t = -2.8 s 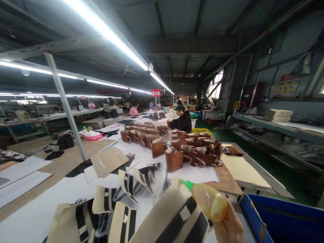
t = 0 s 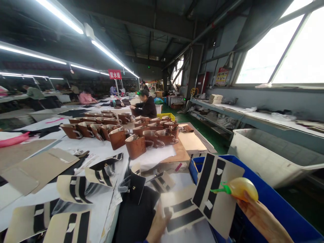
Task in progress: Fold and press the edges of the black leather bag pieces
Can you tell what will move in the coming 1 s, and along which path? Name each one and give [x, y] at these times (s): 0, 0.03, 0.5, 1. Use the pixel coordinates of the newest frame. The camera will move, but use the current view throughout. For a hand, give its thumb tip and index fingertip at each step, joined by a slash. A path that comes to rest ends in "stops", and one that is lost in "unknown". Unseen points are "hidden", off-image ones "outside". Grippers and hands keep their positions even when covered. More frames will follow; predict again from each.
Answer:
yellow glue bottle with green nozzle: hidden hidden [183, 201] [156, 173]
beige panel with black stripes: hidden hidden [170, 195] [132, 223]

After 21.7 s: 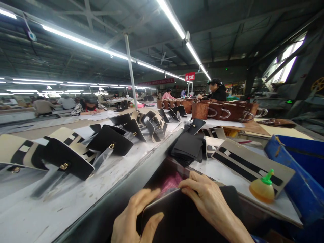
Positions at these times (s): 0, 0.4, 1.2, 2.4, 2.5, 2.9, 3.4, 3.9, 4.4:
black leather piece with beige backing: [175, 217] [179, 206] [189, 201] [201, 202] [204, 198] [202, 198] [203, 200] [204, 203] [204, 205]
right hand: [184, 186]/[180, 192] [185, 187]/[178, 185] [219, 181]/[217, 186] [222, 172]/[224, 176] [227, 174]/[228, 173] [222, 172]/[222, 178] [219, 177]/[221, 184] [218, 184]/[219, 193] [219, 185]/[222, 194]

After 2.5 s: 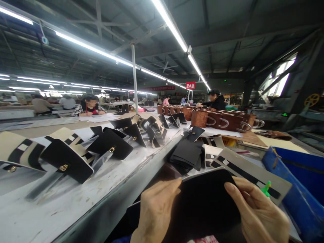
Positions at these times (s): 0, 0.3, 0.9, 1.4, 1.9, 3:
black leather piece with beige backing: [202, 206] [201, 206] [202, 208] [203, 211] [204, 213] [149, 205]
left hand: [177, 188]/[183, 179] [182, 193]/[191, 191] [185, 192]/[192, 198] [190, 194]/[200, 201] [190, 194]/[198, 199] [125, 159]/[155, 166]
right hand: [225, 182]/[226, 182] [221, 180]/[221, 187] [218, 185]/[220, 192] [217, 192]/[218, 201] [217, 193]/[220, 202] [176, 196]/[179, 201]

